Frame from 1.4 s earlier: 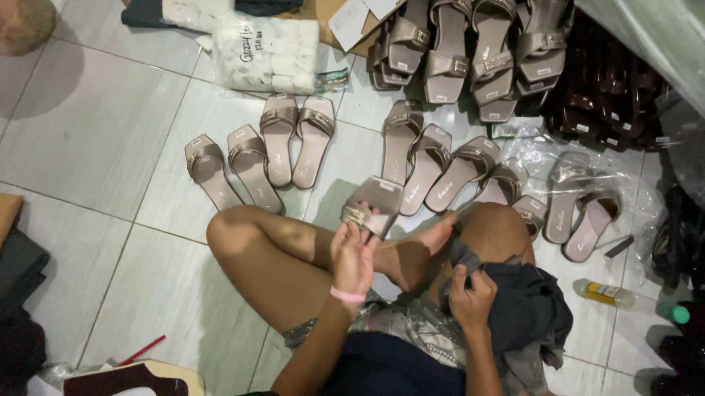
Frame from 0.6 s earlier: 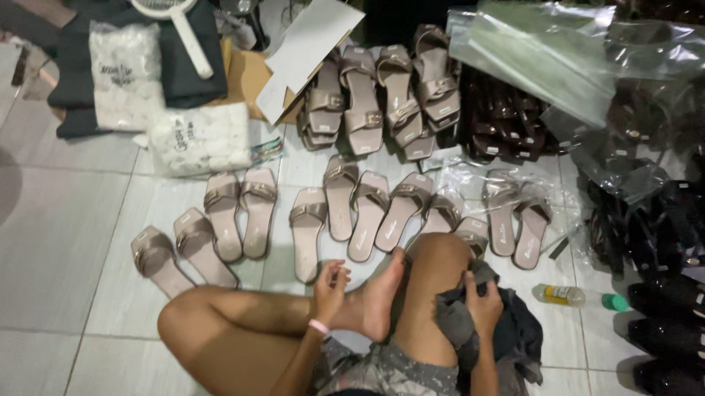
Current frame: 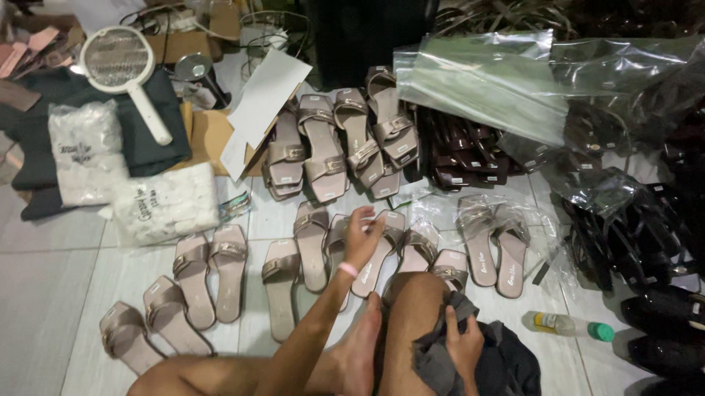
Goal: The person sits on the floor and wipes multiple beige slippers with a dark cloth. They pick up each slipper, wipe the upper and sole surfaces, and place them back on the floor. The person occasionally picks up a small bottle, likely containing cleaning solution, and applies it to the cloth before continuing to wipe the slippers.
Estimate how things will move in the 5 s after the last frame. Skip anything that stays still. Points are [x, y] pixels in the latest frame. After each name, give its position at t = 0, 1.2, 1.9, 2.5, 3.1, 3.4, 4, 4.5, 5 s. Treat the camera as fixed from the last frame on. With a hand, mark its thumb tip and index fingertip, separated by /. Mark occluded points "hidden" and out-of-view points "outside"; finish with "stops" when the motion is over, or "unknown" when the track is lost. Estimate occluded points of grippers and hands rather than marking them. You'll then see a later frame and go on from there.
beige buckle slipper: [383, 96] [383, 96] [383, 96] [377, 112] [360, 225] [361, 223] [368, 232] [321, 274] [298, 262]
beige buckle slipper: [395, 130] [395, 130] [395, 130] [380, 151] [338, 249] [336, 251] [350, 294] [314, 369] [292, 372]
dark gray cloth: [485, 354] [497, 335] [478, 334] [474, 332] [477, 353] [480, 356] [484, 372] [480, 363] [464, 364]
left hand: [383, 221]/[372, 210] [429, 153]/[415, 127] [372, 115]/[360, 108] [395, 152]/[376, 136] [370, 286]/[358, 270] [364, 277]/[343, 262] [368, 268]/[348, 242] [299, 334]/[295, 306] [289, 317]/[288, 293]
right hand: [450, 308]/[457, 312] [456, 315]/[462, 309] [458, 314]/[465, 310] [458, 311]/[464, 305] [460, 310]/[463, 317] [460, 309]/[462, 309] [465, 315]/[463, 317] [465, 306]/[467, 310] [452, 307]/[451, 310]

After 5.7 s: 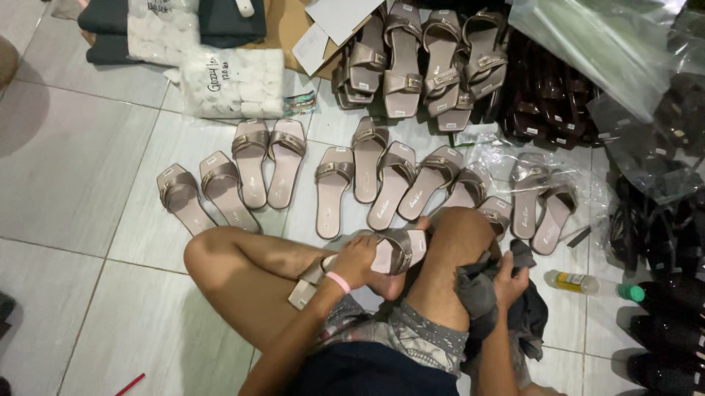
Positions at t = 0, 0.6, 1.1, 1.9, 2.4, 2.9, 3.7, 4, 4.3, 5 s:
beige buckle slipper: [388, 253] [339, 241] [362, 250] [375, 260] [378, 258] [372, 255] [378, 241] [374, 242] [388, 249] [375, 241]
dark gray cloth: [503, 303] [527, 321] [529, 322] [539, 314] [539, 316] [533, 317] [491, 295] [489, 292] [496, 297] [485, 307]
small bottle with green cap: [595, 286] [595, 286] [595, 286] [654, 313] [609, 286] [572, 281] stops
left hand: [384, 277]/[377, 237] [364, 255]/[347, 242] [368, 262]/[340, 230] [374, 269]/[354, 235] [369, 266]/[351, 236] [364, 262]/[347, 230] [353, 247]/[354, 220] [356, 253]/[348, 223] [367, 259]/[362, 228] [354, 253]/[349, 227]
right hand: [509, 254]/[508, 257] [604, 306]/[641, 310] [607, 287]/[625, 296] [664, 335]/[642, 298] [645, 286]/[668, 305] [603, 292]/[613, 294] [400, 256]/[402, 245] [405, 295]/[407, 283] [409, 279]/[417, 266] [407, 360]/[411, 349]

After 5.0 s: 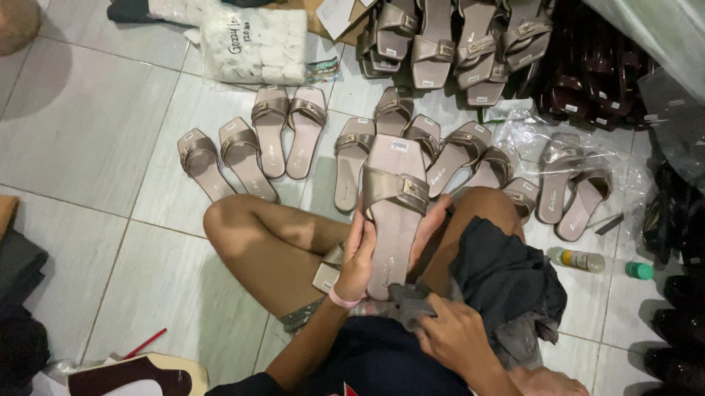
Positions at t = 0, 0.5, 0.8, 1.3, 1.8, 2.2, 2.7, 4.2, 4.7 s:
beige buckle slipper: [393, 212] [397, 216] [407, 222] [400, 215] [404, 221] [400, 217] [404, 214] [410, 252] [409, 261]
dark gray cloth: [504, 284] [504, 277] [517, 271] [505, 274] [509, 278] [507, 274] [508, 282] [524, 279] [522, 271]
left hand: [371, 224]/[367, 198] [372, 228]/[372, 197] [370, 230]/[378, 197] [358, 218]/[378, 189] [363, 221]/[380, 194] [356, 217]/[375, 186] [351, 228]/[371, 194] [398, 271]/[386, 216] [398, 291]/[383, 226]
right hand: [421, 331]/[425, 321] [437, 318]/[442, 310] [431, 252]/[438, 245] [433, 296]/[436, 283] [430, 303]/[436, 297] [425, 304]/[431, 297] [411, 311]/[414, 302] [454, 262]/[469, 258] [470, 269]/[484, 256]

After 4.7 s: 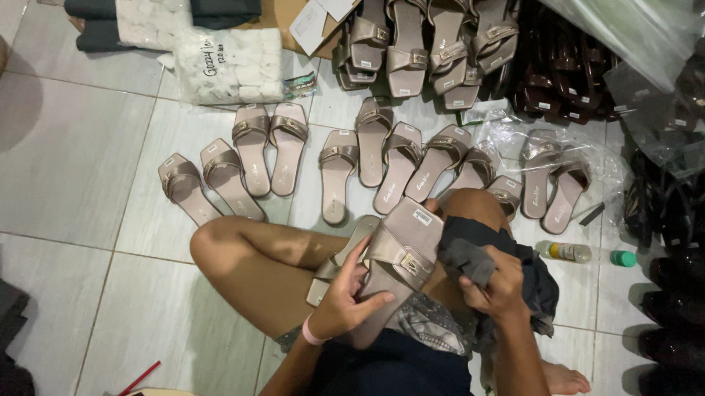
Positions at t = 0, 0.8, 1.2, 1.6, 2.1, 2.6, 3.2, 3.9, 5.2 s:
beige buckle slipper: [397, 268] [435, 277] [444, 265] [442, 262] [438, 271] [443, 261] [446, 258] [445, 259] [456, 256]
dark gray cloth: [507, 270] [541, 304] [537, 296] [537, 291] [545, 295] [547, 293] [545, 295] [530, 288] [540, 286]
small bottle with green cap: [585, 254] [585, 254] [585, 254] [585, 254] [617, 264] [619, 262] [598, 245] stops
left hand: [388, 298]/[369, 235] [434, 284]/[432, 234] [431, 269]/[440, 228] [422, 268]/[434, 233] [427, 272]/[429, 237] [435, 276]/[432, 231] [435, 274]/[431, 236] [435, 275]/[430, 239] [447, 281]/[463, 239]
right hand: [457, 272]/[469, 257] [604, 267]/[650, 281] [601, 269]/[633, 274] [607, 248]/[622, 257] [660, 289]/[644, 282] [675, 282]/[685, 295] [584, 286]/[589, 288] [463, 322]/[464, 310] [490, 293]/[499, 290]

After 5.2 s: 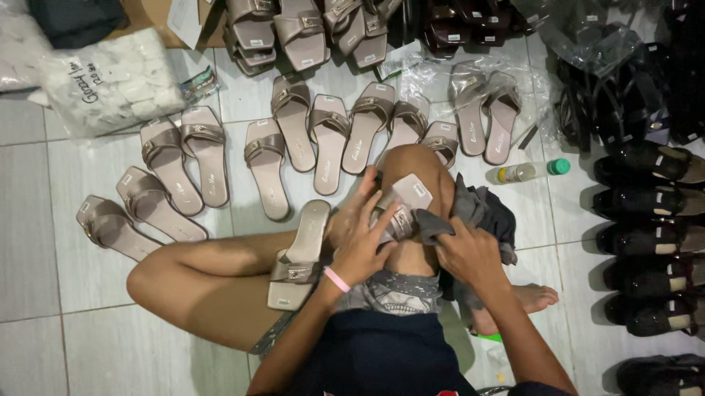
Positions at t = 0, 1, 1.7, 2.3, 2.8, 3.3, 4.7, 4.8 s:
beige buckle slipper: [397, 220] [394, 217] [393, 214] [395, 237] [399, 240] [300, 188] [216, 135] [212, 123]
dark gray cloth: [480, 225] [482, 221] [481, 222] [480, 225] [478, 236] [473, 234] [465, 228] [466, 227]
left hand: [395, 246]/[398, 202] [391, 243]/[408, 215] [392, 243]/[405, 212] [393, 236]/[373, 199] [395, 243]/[379, 216] [291, 187]/[278, 170] [244, 123]/[232, 112] [255, 127]/[242, 111]
right hand: [439, 245]/[446, 240] [439, 224]/[440, 224] [437, 224]/[438, 224] [458, 241]/[459, 233] [418, 271]/[422, 263] [437, 241]/[439, 242] [431, 234]/[432, 223] [435, 232]/[440, 237]

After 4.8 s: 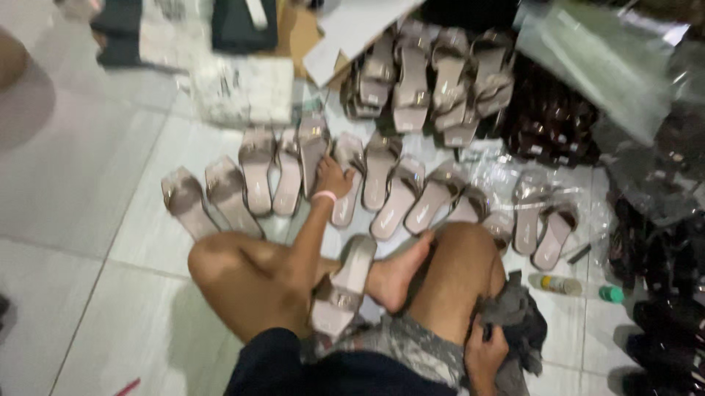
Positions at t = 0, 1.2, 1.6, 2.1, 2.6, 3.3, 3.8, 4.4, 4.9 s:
beige buckle slipper: [314, 152] [321, 166] stops
beige buckle slipper: [343, 288] [351, 286] [375, 287] [379, 285] [379, 255] [393, 254] [391, 254] [393, 256] [392, 262]
dark gray cloth: [511, 324] [524, 348] [526, 343] [530, 345] [521, 345] [493, 329] [490, 323] [490, 328] [490, 322]
small bottle with green cap: [576, 288] [576, 288] [589, 302] [646, 339] [578, 300] [569, 296] stops
left hand: [350, 167]/[342, 150] [326, 228]/[328, 223] [379, 239]/[377, 231] [376, 301]/[355, 274] [358, 245]/[362, 238] [375, 249]/[371, 224] [373, 250]/[368, 224] [374, 253]/[369, 230] [373, 256]/[368, 232]
right hand: [478, 318]/[480, 325] [592, 291]/[613, 294] [639, 306]/[678, 333] [670, 343]/[639, 309] [604, 306]/[631, 314] [431, 367]/[441, 359] [434, 362]/[438, 355] [417, 379]/[426, 374] [431, 352]/[437, 345]

